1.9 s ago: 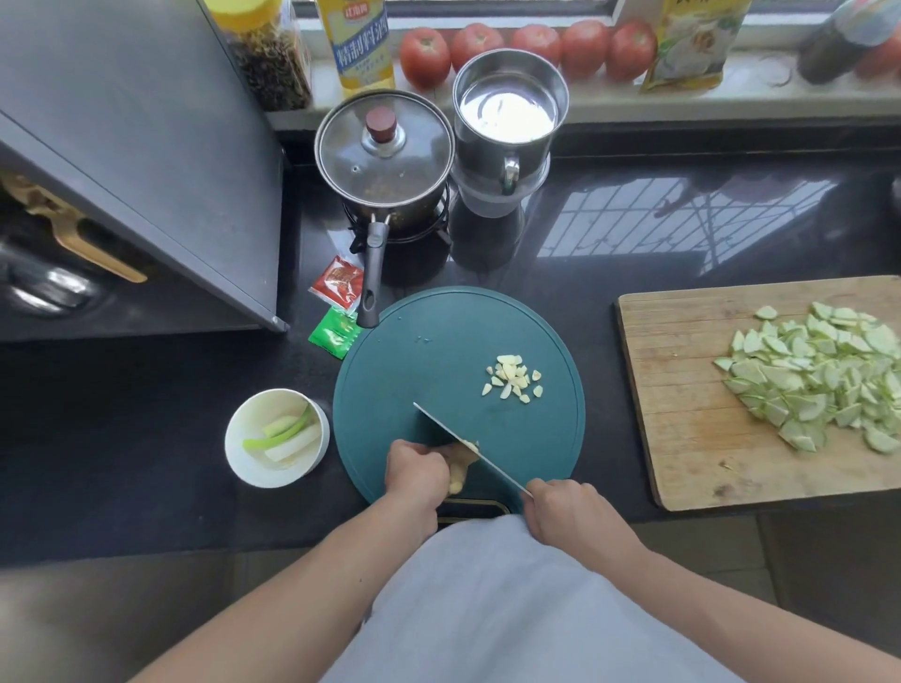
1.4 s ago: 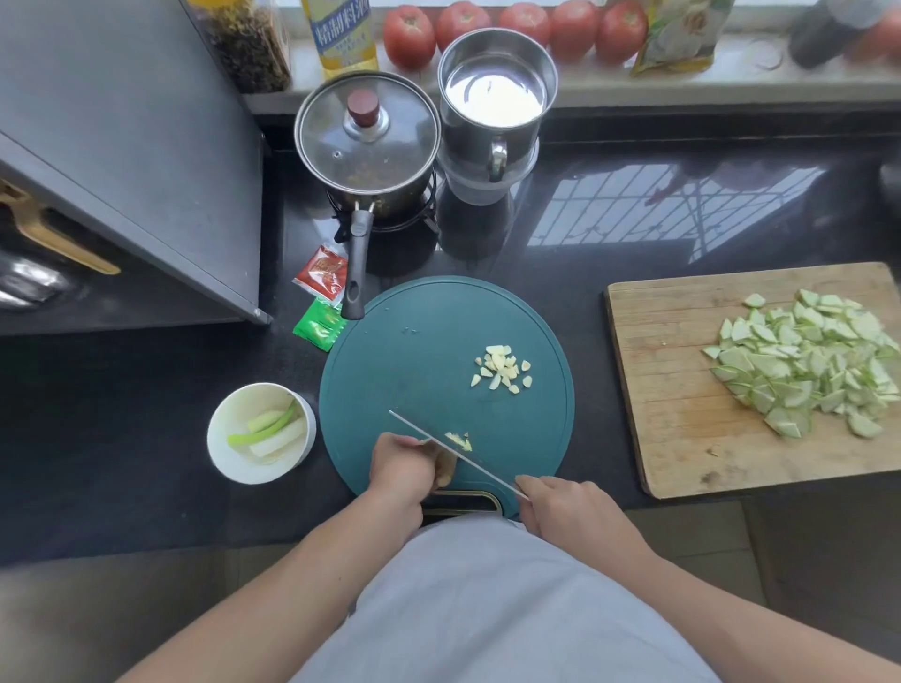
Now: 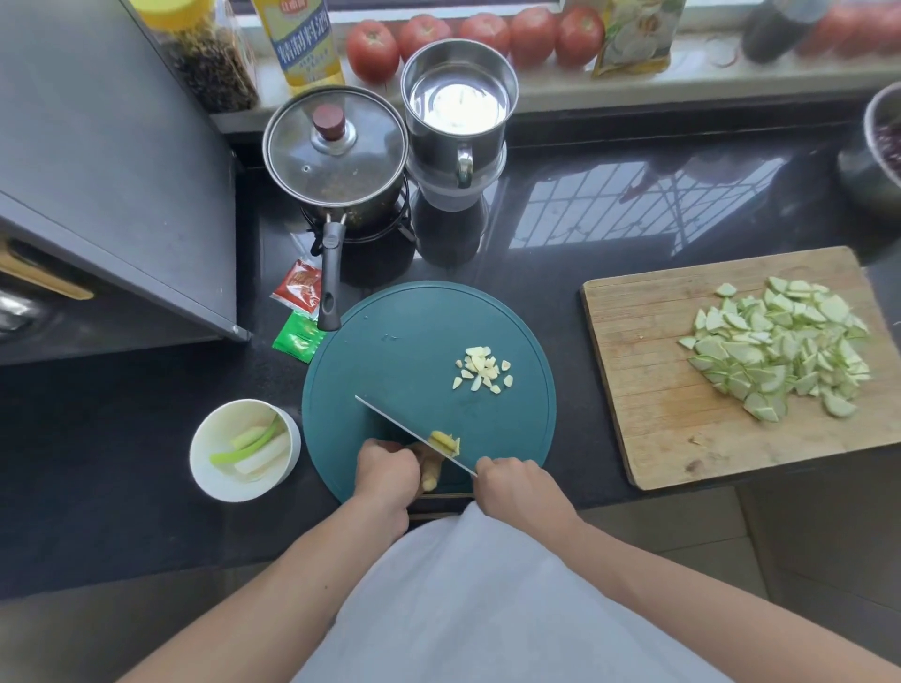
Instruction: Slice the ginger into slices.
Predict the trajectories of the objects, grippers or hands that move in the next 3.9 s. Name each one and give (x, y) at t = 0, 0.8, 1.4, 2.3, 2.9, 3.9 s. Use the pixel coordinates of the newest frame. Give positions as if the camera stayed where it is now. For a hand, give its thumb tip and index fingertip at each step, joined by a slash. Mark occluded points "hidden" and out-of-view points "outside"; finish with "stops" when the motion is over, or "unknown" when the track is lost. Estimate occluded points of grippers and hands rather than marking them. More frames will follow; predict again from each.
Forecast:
steel cleaver: (411, 434) (433, 408) (420, 438) (389, 414) (419, 434) (397, 414)
thick yellow ginger slice: (445, 442) (469, 418) (473, 412) stops
left hand: (413, 469)/(414, 461) (416, 452)/(402, 451) (426, 448)/(416, 450) (414, 466)/(413, 452) (429, 455)/(428, 453) (414, 467)/(417, 453)
right hand: (490, 481)/(493, 486) (498, 461)/(506, 474) (497, 486)/(509, 497) (467, 458)/(470, 466) (494, 484)/(503, 492) (476, 463)/(481, 468)

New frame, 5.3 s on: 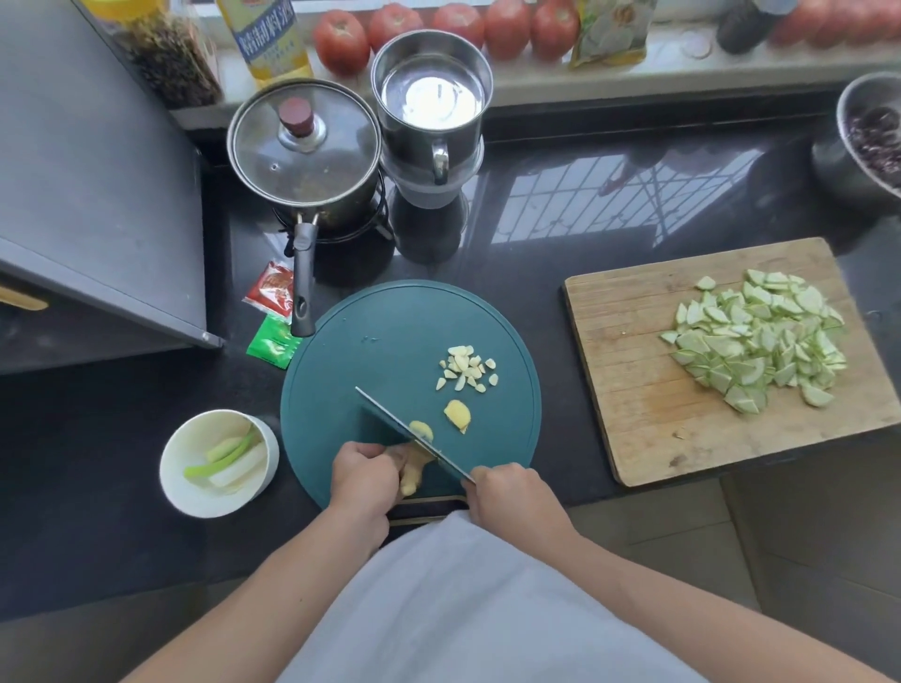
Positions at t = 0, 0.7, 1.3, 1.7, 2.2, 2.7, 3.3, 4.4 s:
steel cleaver: (407, 432) (408, 438) (398, 426) (407, 429) (395, 418) (395, 426) (403, 388) (440, 434)
knobby ginger root: (410, 465) (410, 467) (408, 464) (413, 460) (406, 454) (410, 453) (404, 459) (196, 480)
left hand: (402, 452)/(391, 456) (397, 453)/(393, 465) (400, 456)/(391, 458) (407, 452)/(393, 451) (398, 451)/(386, 445) (397, 458)/(383, 445) (388, 454)/(381, 436) (427, 399)/(425, 367)
right hand: (467, 482)/(483, 499) (482, 489)/(489, 499) (465, 480)/(479, 489) (483, 485)/(478, 482) (467, 478)/(464, 468) (471, 486)/(461, 478) (453, 439)/(456, 433) (533, 445)/(516, 449)

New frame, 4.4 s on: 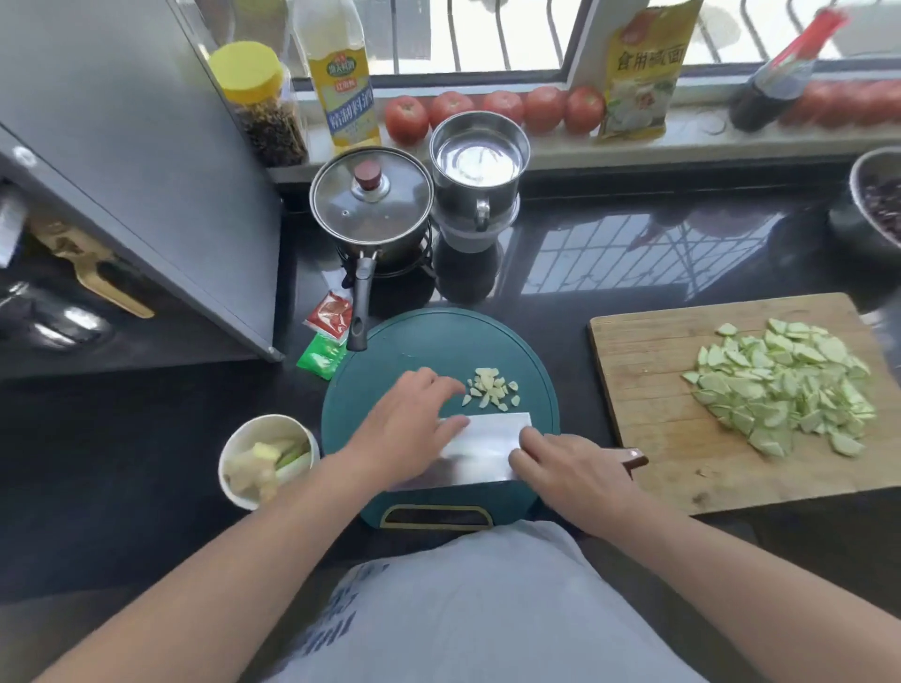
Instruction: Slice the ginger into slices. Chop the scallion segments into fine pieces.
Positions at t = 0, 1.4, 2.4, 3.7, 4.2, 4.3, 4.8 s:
steel cleaver: (470, 449) (518, 433) (453, 433) (451, 428) (450, 412) (444, 410) (451, 402)
thick yellow ginger slice: hidden (411, 434) (447, 437) (453, 418) (469, 393) stops
left hand: (461, 413)/(460, 386) (406, 423)/(406, 421) (428, 442)/(440, 448) (360, 466)/(377, 463) (275, 472)/(273, 466) (283, 488)/(274, 478) (278, 465)/(271, 465)
right hand: (556, 466)/(541, 467) (559, 490)/(548, 484) (514, 463)/(532, 479) (499, 462)/(518, 477) (492, 452)/(512, 472) (484, 452)/(503, 473) (488, 446)/(503, 470)

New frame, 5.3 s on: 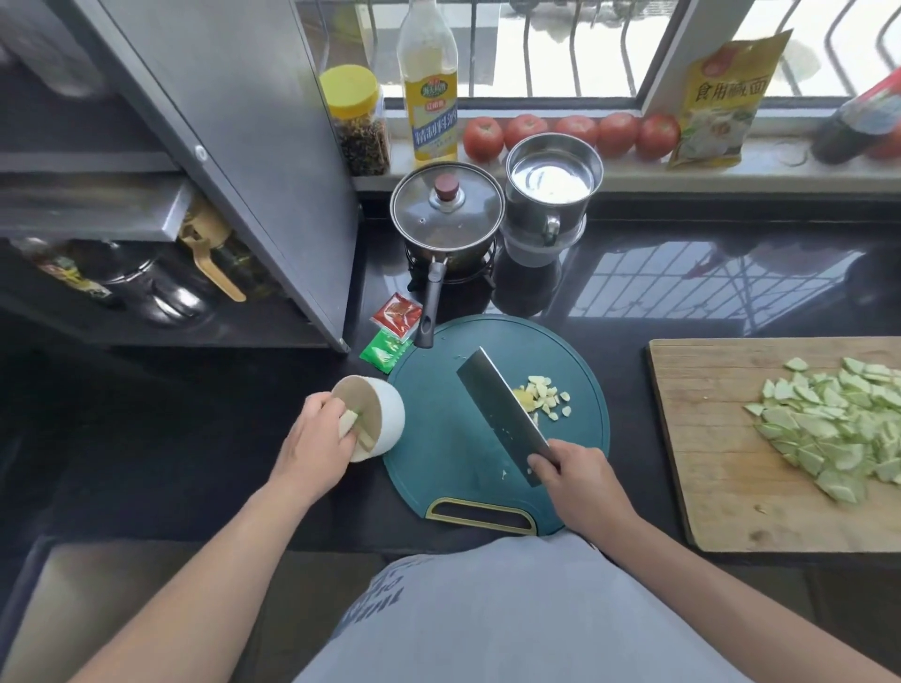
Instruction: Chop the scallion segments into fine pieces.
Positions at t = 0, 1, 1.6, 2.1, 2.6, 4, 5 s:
steel cleaver: (503, 408) (495, 409) (500, 402) (509, 402) (531, 421) (498, 403) (507, 415)
knobby ginger root: (310, 455) (310, 455) (283, 480) (349, 398) (340, 422) stops
white scallion segment: (348, 423) (227, 438) (260, 483) (337, 389) (457, 433) (497, 445) (495, 446)
green scallion segment: (363, 437) (236, 424) (263, 469) (360, 443) (447, 419) (434, 432) (434, 432)
small white bowl: (367, 417) (330, 410) stops
left hand: (349, 427)/(343, 424) (242, 447)/(237, 441) (303, 476)/(274, 489) (347, 393)/(336, 396) (460, 446)/(441, 393) (481, 483)/(502, 445) (479, 478)/(495, 466)
right hand: (534, 452)/(539, 471) (527, 453)/(534, 478) (532, 447)/(539, 471) (538, 447)/(542, 471) (562, 472)/(566, 498) (537, 460)/(545, 472) (546, 477)/(557, 489)

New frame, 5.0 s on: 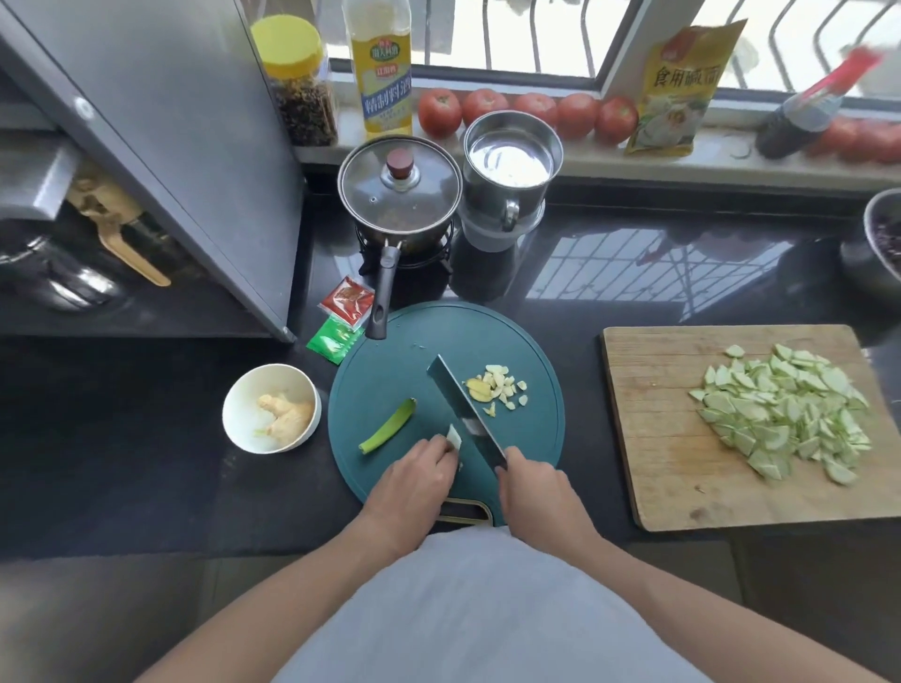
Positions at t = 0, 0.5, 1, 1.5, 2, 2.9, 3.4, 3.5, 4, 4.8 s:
steel cleaver: (465, 408) (448, 412) (460, 422) (452, 390) (451, 423) (449, 428) (464, 430) (460, 436) (436, 400) (485, 394)
white scallion segment: (452, 439) (454, 443) (452, 445) (449, 447) (450, 447) (449, 449) (451, 449) (450, 451) (450, 448) (351, 432)
left hand: (436, 473)/(452, 460) (434, 477)/(453, 465) (428, 486)/(446, 472) (428, 483)/(444, 468) (428, 487)/(445, 474) (425, 485)/(445, 472) (417, 489)/(437, 479) (419, 489)/(438, 479) (427, 495)/(444, 482) (312, 424)/(321, 422)
right hand: (504, 470)/(514, 483) (494, 477)/(493, 477) (501, 485)/(510, 490) (481, 453)/(488, 458) (497, 494)/(496, 491) (497, 493)/(494, 489) (502, 493)/(509, 499) (504, 503)/(507, 504) (485, 468)/(478, 459) (509, 445)/(521, 462)

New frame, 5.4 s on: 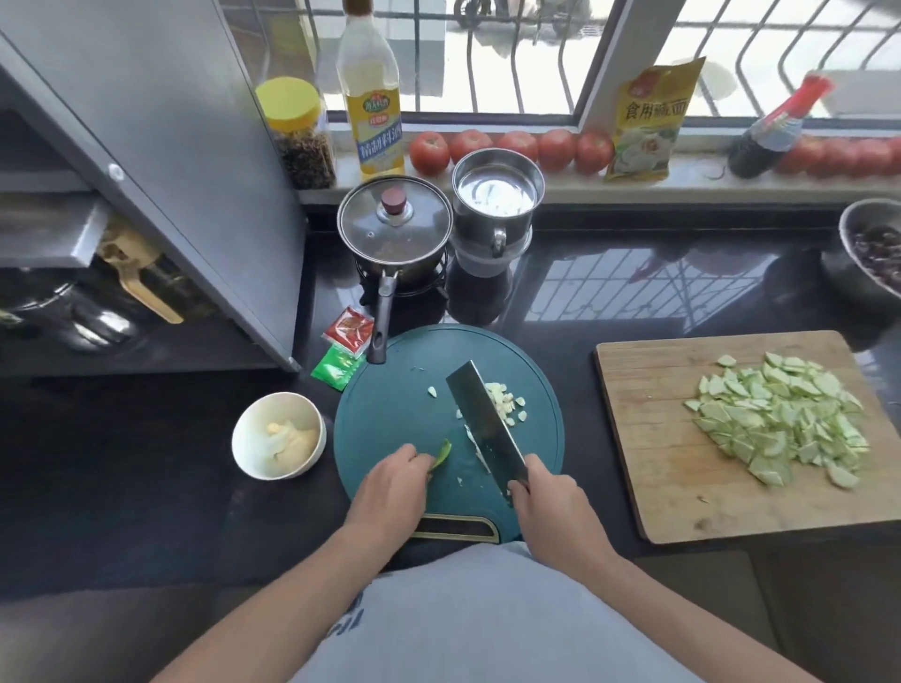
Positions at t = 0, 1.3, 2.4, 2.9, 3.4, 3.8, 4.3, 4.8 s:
steel cleaver: (486, 423) (450, 443) (453, 426) (453, 418) (445, 394) (443, 433) (449, 432) (459, 412)
left hand: (420, 470)/(424, 471) (420, 513)/(428, 501) (444, 489)/(446, 468) (457, 501)/(448, 456) (453, 496)/(448, 450) (431, 509)/(441, 492) (427, 490)/(438, 476) (433, 474)/(438, 478)
right hand: (515, 478)/(527, 489) (505, 506)/(503, 501) (490, 486)/(498, 489) (493, 477)/(495, 477) (475, 450)/(478, 452) (482, 500)/(486, 490) (490, 499)/(493, 494) (490, 475)/(498, 479)

